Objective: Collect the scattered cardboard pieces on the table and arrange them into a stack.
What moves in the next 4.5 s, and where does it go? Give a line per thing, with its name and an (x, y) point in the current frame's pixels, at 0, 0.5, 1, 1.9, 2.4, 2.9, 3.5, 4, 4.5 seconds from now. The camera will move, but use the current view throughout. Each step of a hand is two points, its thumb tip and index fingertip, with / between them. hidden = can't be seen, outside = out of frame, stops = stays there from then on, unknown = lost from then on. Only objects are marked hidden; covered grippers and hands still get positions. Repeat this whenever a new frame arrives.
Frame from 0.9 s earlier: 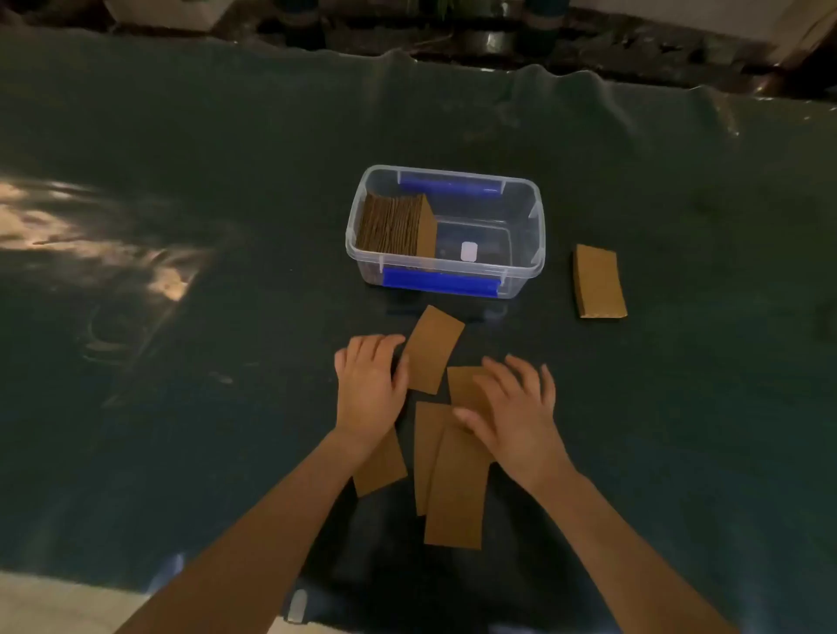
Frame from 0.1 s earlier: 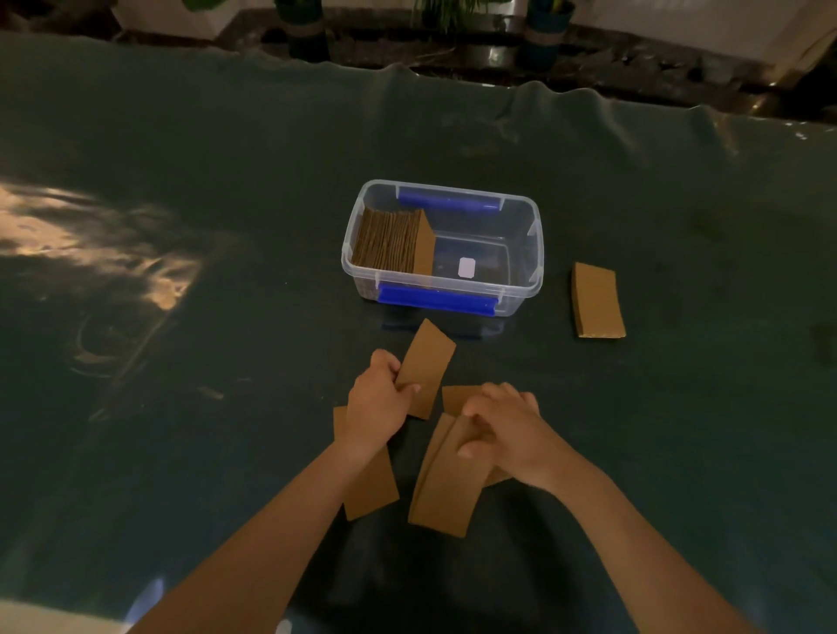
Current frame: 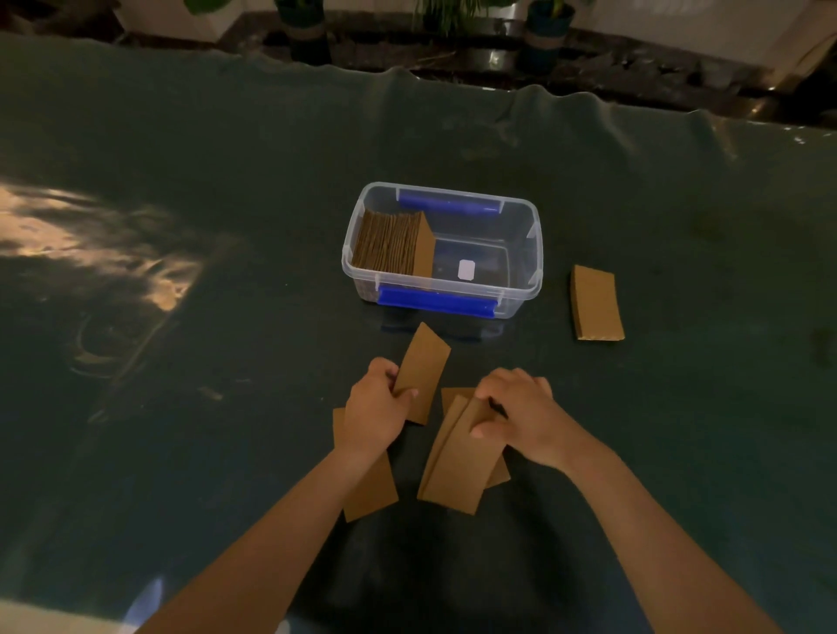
bunch of brown cardboard pieces: (463, 454) (459, 429) (445, 382) (462, 389) (473, 401) (523, 361) (619, 290) (606, 300) (623, 319)
brown cardboard piece: (421, 373) (431, 371) (430, 344) hidden hidden hidden hidden hidden hidden
brown cardboard piece: (369, 476) (369, 476) (369, 476) (369, 476) (371, 451) (495, 349) hidden hidden hidden
left hand: (414, 389)/(400, 378) (412, 389)/(417, 377) (424, 385)/(435, 373) (379, 397)/(364, 384) (372, 427)/(352, 439) (538, 374)/(524, 335) (616, 324)/(570, 269) (632, 341)/(568, 284) (626, 366)/(576, 293)
right hand: (466, 431)/(473, 411) (462, 404)/(456, 384) (454, 353)/(451, 325) (482, 368)/(480, 369) (494, 379)/(489, 376) (529, 339)/(527, 336) (631, 273)/(626, 259) (598, 275)/(592, 258) (627, 301)/(630, 294)

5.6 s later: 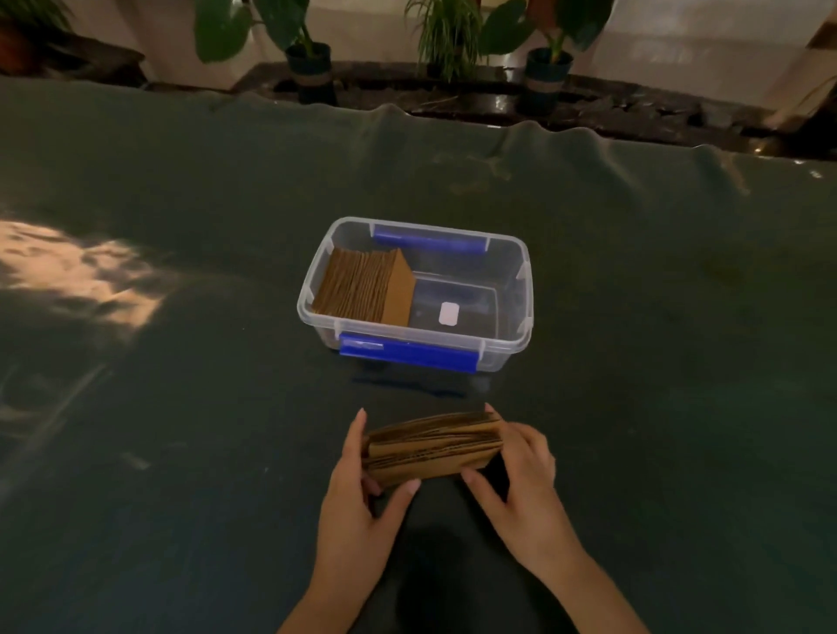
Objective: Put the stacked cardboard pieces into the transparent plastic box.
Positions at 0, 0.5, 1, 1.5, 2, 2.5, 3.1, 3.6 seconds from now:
bunch of brown cardboard pieces: (433, 447) (435, 446) (435, 451) (476, 281) (472, 267) (491, 282) (497, 292) (503, 294)
left hand: (416, 484)/(367, 411) (413, 487)/(356, 413) (390, 477)/(387, 442) (458, 337)/(448, 275) (476, 305)/(460, 272) (494, 319)/(477, 293) (512, 323)/(485, 312) (520, 325)/(497, 308)
right hand: (459, 478)/(479, 405) (467, 474)/(491, 402) (477, 465)/(475, 426) (534, 274)/(512, 230) (493, 263)/(473, 253) (500, 272)/(490, 270) (507, 283)/(486, 259) (511, 268)/(491, 255)

